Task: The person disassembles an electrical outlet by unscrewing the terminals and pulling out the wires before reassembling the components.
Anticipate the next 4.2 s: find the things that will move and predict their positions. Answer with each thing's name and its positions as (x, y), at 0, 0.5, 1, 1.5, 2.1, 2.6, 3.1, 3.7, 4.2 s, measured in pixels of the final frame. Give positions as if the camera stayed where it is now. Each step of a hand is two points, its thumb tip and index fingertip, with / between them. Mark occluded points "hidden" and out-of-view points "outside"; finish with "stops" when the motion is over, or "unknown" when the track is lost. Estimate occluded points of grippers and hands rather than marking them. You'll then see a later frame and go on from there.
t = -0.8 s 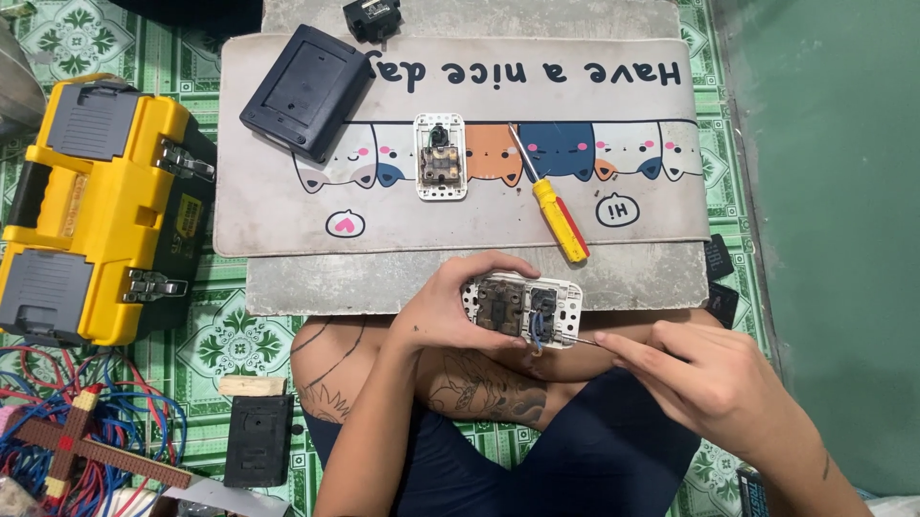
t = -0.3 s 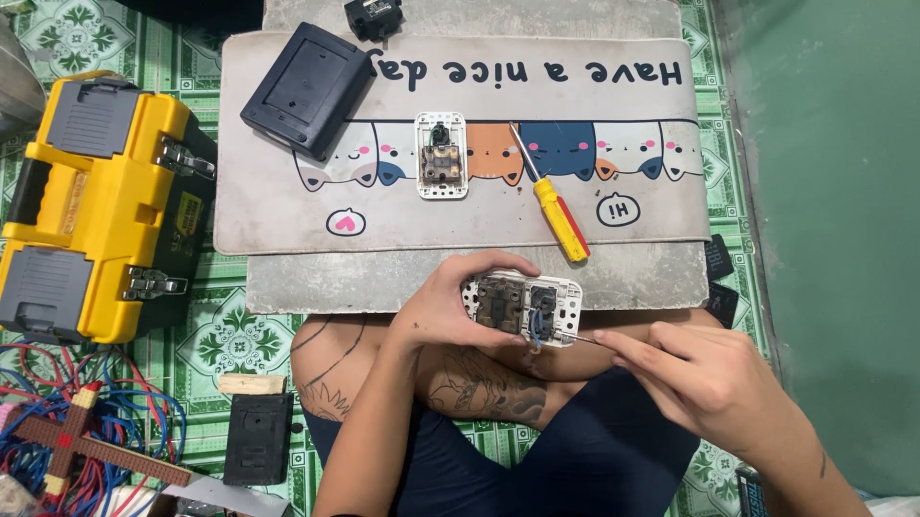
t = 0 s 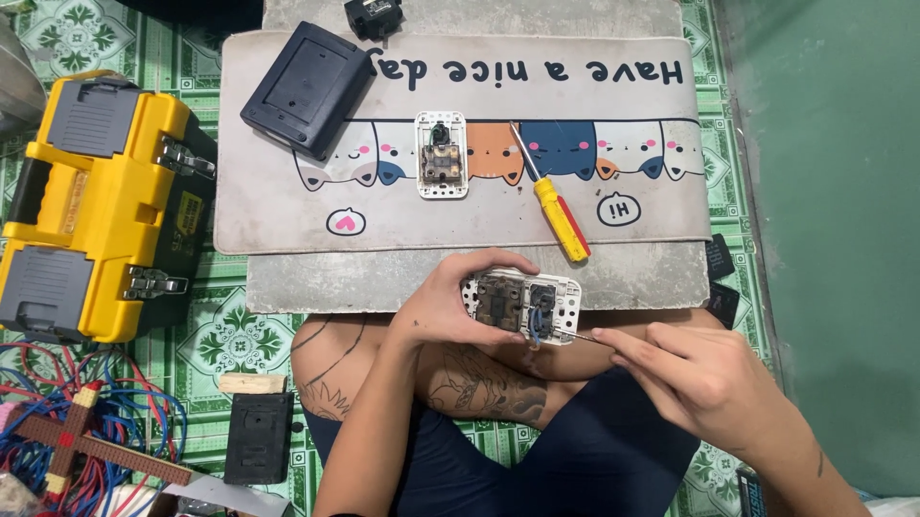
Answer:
white outlet with blue wires: (520, 307) (510, 286) (506, 274) (512, 257) (537, 190) (540, 204) (547, 221) (558, 226) (559, 222)
green-handled screwdriver: (608, 343) (601, 315) (596, 295) (604, 264) (597, 208) (638, 200) (650, 204) (657, 244) (650, 238)
left hand: (522, 338)/(534, 274) (512, 317)/(513, 252) (509, 305)/(506, 243) (514, 291)/(499, 226) (543, 226)/(527, 161) (545, 236)/(512, 172) (544, 241)/(532, 183) (549, 239)/(547, 194) (553, 241)/(543, 194)
right hand: (624, 354)/(597, 327) (604, 325)/(592, 305) (592, 290)/(578, 282) (601, 259)/(583, 252) (573, 205)/(559, 191) (599, 188)/(598, 182) (603, 193)/(608, 186) (605, 232)/(608, 220) (599, 226)/(598, 221)

